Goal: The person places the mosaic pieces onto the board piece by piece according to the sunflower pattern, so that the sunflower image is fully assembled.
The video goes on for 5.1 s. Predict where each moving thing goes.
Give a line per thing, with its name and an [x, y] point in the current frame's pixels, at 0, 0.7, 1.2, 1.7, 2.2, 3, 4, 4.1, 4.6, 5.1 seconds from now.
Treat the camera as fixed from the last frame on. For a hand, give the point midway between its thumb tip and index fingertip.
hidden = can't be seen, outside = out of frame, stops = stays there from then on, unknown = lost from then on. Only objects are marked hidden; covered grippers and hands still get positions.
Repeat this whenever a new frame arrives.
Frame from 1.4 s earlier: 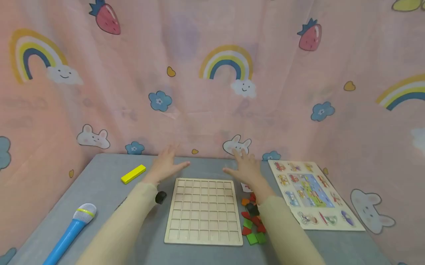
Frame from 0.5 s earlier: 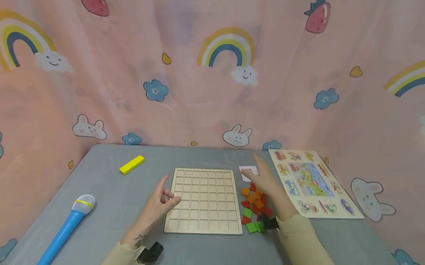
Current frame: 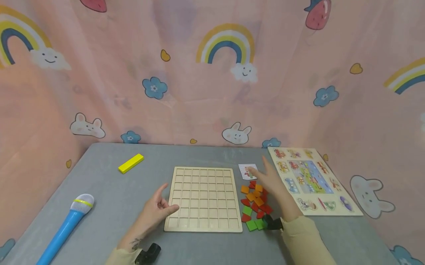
orange square tile: [245, 189] [245, 189] [245, 189] [244, 189] [239, 183] [204, 178] stops
red triangle tile: [252, 185] [252, 185] [252, 185] [252, 185] [252, 185] [252, 185] [252, 185] [252, 185] [250, 180] [202, 176]
left hand: [180, 192] [177, 204] [177, 209] stops
right hand: [261, 161] [263, 162] [261, 164] [248, 187] [242, 180] [211, 176] [260, 175] [262, 178] [254, 177] [209, 174]

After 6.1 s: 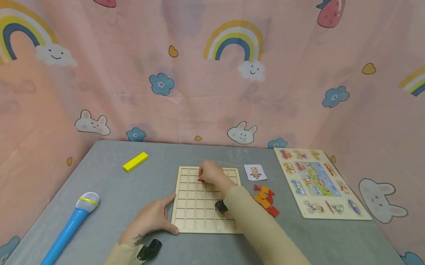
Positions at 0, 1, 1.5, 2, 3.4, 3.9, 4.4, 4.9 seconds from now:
red triangle tile: [257, 188] [257, 188] [257, 188] [256, 189] [217, 179] stops
right hand: [206, 178] [208, 177] [240, 168] [260, 188] [223, 178] [223, 179] [249, 171] [265, 194]

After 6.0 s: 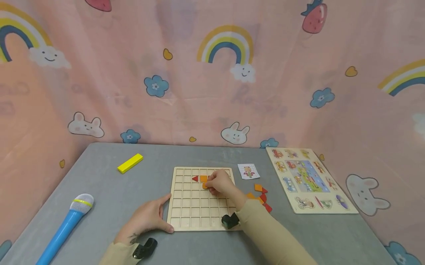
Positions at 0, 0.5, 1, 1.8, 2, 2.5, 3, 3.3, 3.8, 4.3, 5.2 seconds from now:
orange square tile: [258, 188] [258, 188] [251, 184] [240, 178] [216, 174] [197, 185] stops
orange square tile: [250, 196] [250, 196] [250, 196] [250, 196] [250, 196] [250, 196] [250, 196] [250, 196] [250, 196] [250, 197] [213, 186]
right hand: [212, 184] [212, 185] [253, 177] [245, 179] [223, 175] [203, 183] [200, 182] [205, 178] [247, 180] [256, 197] [219, 182]

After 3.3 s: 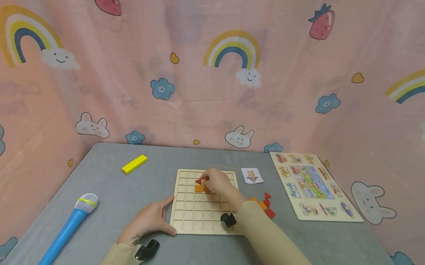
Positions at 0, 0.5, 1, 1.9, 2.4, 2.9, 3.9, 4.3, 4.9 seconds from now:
orange square tile: [254, 200] [254, 200] [254, 201] [216, 189] stops
orange square tile: [262, 205] [262, 205] [262, 205] hidden hidden hidden [262, 206] [265, 203] [227, 190]
right hand: [208, 180] [251, 184] [259, 201] [223, 185] [221, 186] [220, 185] [267, 206] [270, 208] [235, 189]

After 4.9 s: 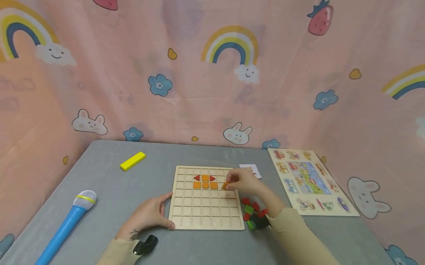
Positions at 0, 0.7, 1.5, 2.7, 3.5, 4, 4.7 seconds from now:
orange square tile: [225, 186] [206, 192] stops
red triangle tile: [265, 192] [265, 192] hidden [222, 187] [214, 192] stops
right hand: [233, 186] [211, 190] [247, 176] [229, 186] [220, 190] [225, 183] [268, 203]

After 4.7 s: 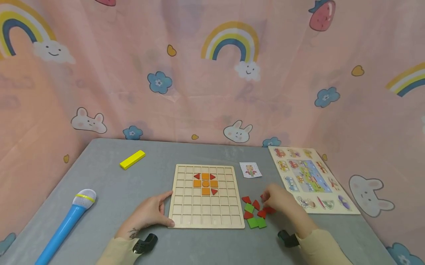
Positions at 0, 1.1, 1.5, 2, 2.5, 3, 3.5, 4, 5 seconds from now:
red triangle tile: [266, 209] [218, 184] [197, 190] stops
red quarter-circle tile: [265, 197] [265, 197] [265, 197] [265, 197] [265, 197] [265, 197] [265, 197] [263, 196] [228, 187]
right hand: [269, 203] [223, 185] [204, 190] [203, 190] [202, 190] [219, 175] [269, 192] [268, 196] [233, 185]

